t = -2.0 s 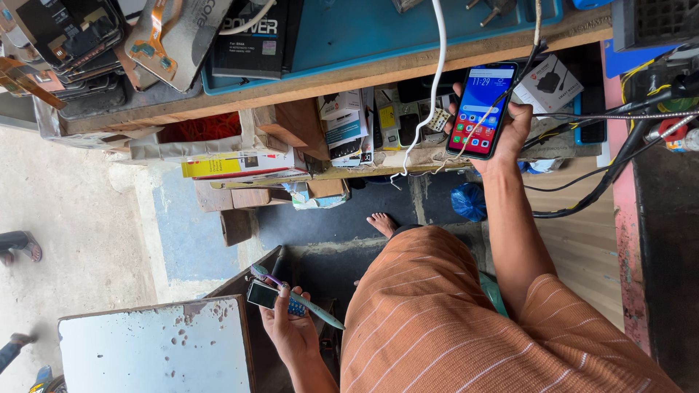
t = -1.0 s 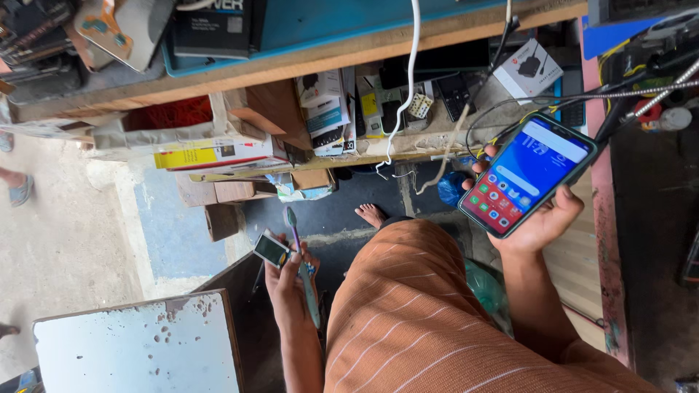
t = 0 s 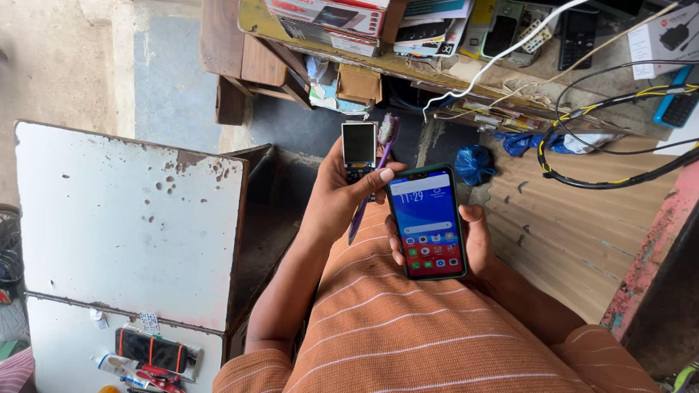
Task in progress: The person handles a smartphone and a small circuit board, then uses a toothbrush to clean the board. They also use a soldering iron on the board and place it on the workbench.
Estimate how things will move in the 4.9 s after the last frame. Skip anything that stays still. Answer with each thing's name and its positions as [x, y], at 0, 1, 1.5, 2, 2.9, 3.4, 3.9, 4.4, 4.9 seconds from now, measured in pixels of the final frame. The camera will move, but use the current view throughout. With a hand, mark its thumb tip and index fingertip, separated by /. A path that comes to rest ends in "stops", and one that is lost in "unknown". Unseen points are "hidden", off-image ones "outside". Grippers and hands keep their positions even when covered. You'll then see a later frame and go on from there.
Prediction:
green-cased smartphone: [427, 223] [427, 218] [423, 214] [437, 219] [446, 223] [448, 225] [451, 228] [455, 216] [612, 96]
blue keypad circuit board with screen: [359, 154] [362, 152] [351, 151] [365, 159] [377, 160] [377, 162] [376, 165] [389, 159] [368, 168]
purple toothbrush: [374, 180] [373, 171] [376, 169] [400, 178] [418, 183] [420, 187] [418, 191] [428, 189] [398, 185]
left hand: [389, 170]/[379, 148] [393, 167]/[383, 141] [386, 164]/[371, 144] [402, 176]/[384, 151] [409, 182]/[396, 160] [412, 185]/[396, 163] [410, 188]/[394, 166] [422, 179]/[406, 152] [376, 160]/[379, 155]
right hand: [463, 203]/[391, 203] [466, 202]/[395, 200] [462, 224]/[455, 199] [472, 227]/[466, 208] [475, 226]/[479, 218] [479, 232]/[478, 218] [482, 240]/[499, 220] [481, 231]/[478, 206] [613, 115]/[646, 103]

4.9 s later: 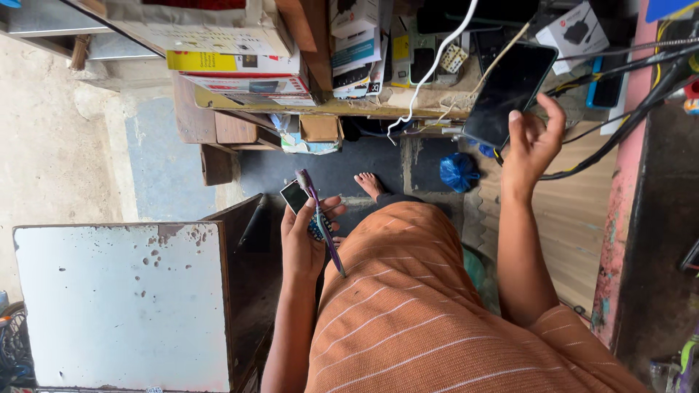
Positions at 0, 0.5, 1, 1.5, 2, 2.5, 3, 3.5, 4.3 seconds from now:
blue keypad circuit board with screen: [305, 209] [279, 229] [248, 384] outside outside outside outside outside outside
purple toothbrush: [321, 222] [312, 223] [281, 332] outside outside outside outside outside outside
left hand: [310, 200]/[313, 194] [258, 228]/[292, 202] outside/[234, 359] outside outside outside outside outside outside
right hand: [515, 111]/[539, 95] outside [326, 304]/[308, 289] outside outside outside outside outside outside

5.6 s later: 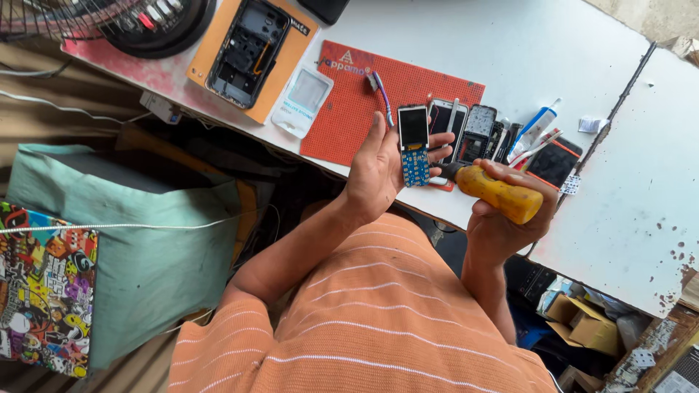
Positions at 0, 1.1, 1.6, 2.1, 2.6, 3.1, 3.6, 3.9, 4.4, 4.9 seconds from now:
blue keypad circuit board with screen: [414, 145] [344, 155] [369, 188] [330, 218] [303, 218] [279, 239] [250, 288] [283, 310] [302, 337] [295, 331]
purple toothbrush: [388, 110] [388, 110] [388, 110] [402, 207] [365, 230] [345, 248] [405, 117] stops
orange squeeze bottle with black nozzle: [494, 190] [515, 79] [517, 86] stops
left hand: [371, 113]/[428, 115] [293, 143]/[350, 126] [319, 193]/[367, 157] [282, 235]/[322, 186] [261, 227]/[299, 188] [243, 248]/[275, 214] [234, 303]/[251, 270] [268, 329]/[285, 295] [285, 356]/[300, 328] [277, 348]/[293, 323]
right hand: [480, 204]/[514, 178] [499, 88]/[526, 69] [462, 135]/[467, 120] [421, 228]/[411, 215] [379, 249]/[364, 244] [363, 263]/[348, 256] [336, 195]/[317, 186] [309, 205]/[311, 199] [312, 150]/[298, 151] [320, 148]/[314, 145]

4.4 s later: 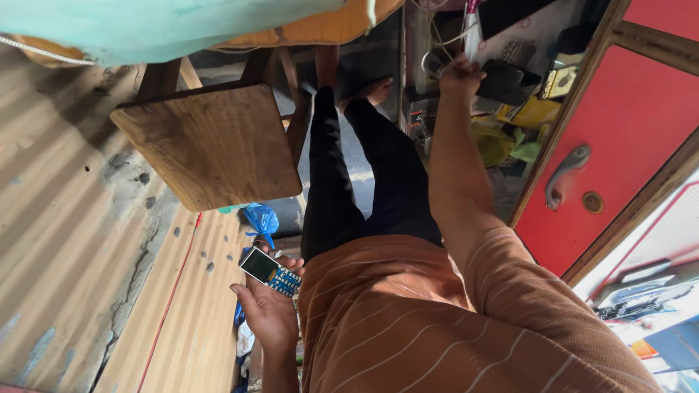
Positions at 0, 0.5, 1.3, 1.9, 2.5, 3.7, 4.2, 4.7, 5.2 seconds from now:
blue keypad circuit board with screen: [270, 272] [267, 259] [269, 259] [293, 293] [498, 364] outside outside outside outside
black smartphone: [509, 83] [509, 83] [515, 80] [434, 240] outside outside [652, 374] [639, 385] [614, 389]
left hand: [231, 287]/[266, 248] [227, 270]/[261, 236] [229, 268]/[266, 235] [271, 310]/[296, 255] [516, 392]/[532, 324] outside outside outside outside
right hand: [510, 55]/[496, 26] [511, 62]/[503, 42] [532, 57]/[516, 42] [452, 329]/[448, 279] outside outside outside outside outside

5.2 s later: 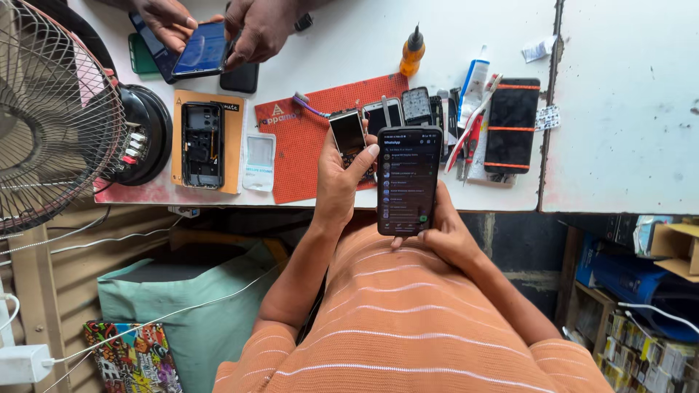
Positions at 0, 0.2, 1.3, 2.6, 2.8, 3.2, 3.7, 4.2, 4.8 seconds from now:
blue keypad circuit board with screen: [351, 143] [354, 141] [345, 142] [353, 146] [368, 164] [372, 169] [371, 167] [374, 166] [365, 133]
black smartphone: [408, 181] [413, 181] [408, 178] [410, 172] [418, 162] [421, 155] [421, 154] [425, 157] [417, 171]
left hand: [375, 149]/[366, 125] [379, 147]/[369, 124] [369, 146]/[358, 125] [374, 161]/[362, 125] [385, 183]/[374, 142] [393, 194]/[378, 147] [391, 192]/[379, 151] [387, 190]/[383, 150] [392, 153]/[373, 117]
right hand: [418, 234]/[415, 173] [418, 234]/[426, 170] [411, 234]/[427, 165] [418, 220]/[426, 162] [428, 209]/[435, 154] [418, 194]/[437, 148] [428, 202]/[440, 143] [436, 198]/[442, 147] [435, 209]/[435, 160]

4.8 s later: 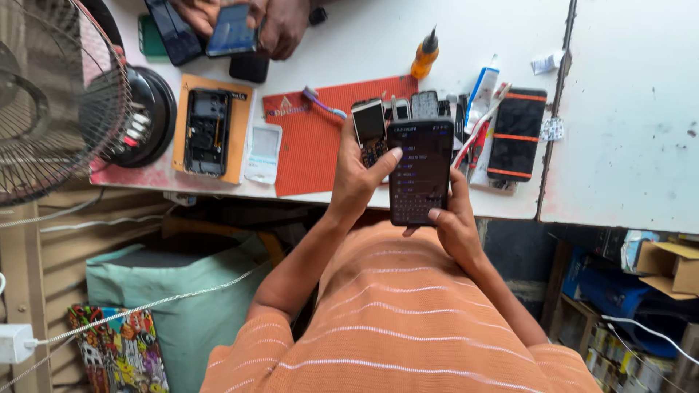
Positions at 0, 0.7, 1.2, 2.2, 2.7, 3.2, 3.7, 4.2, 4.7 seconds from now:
blue keypad circuit board with screen: [371, 132] [371, 140] [365, 138] [366, 136] [365, 137] [365, 138] [364, 140] [365, 141] [377, 159]
left hand: [396, 154]/[380, 117] [400, 162]/[380, 120] [392, 153]/[378, 126] [382, 144]/[377, 126] [382, 145]/[378, 127] [383, 148]/[377, 127] [385, 153]/[376, 128] [389, 158]/[374, 128] [401, 178]/[384, 143]
right hand: [435, 212]/[437, 163] [445, 198]/[435, 168] [439, 204]/[428, 175] [446, 192]/[429, 170] [430, 212]/[431, 170] [430, 214]/[432, 171] [429, 215]/[431, 173] [426, 216]/[430, 173] [432, 217]/[434, 175]

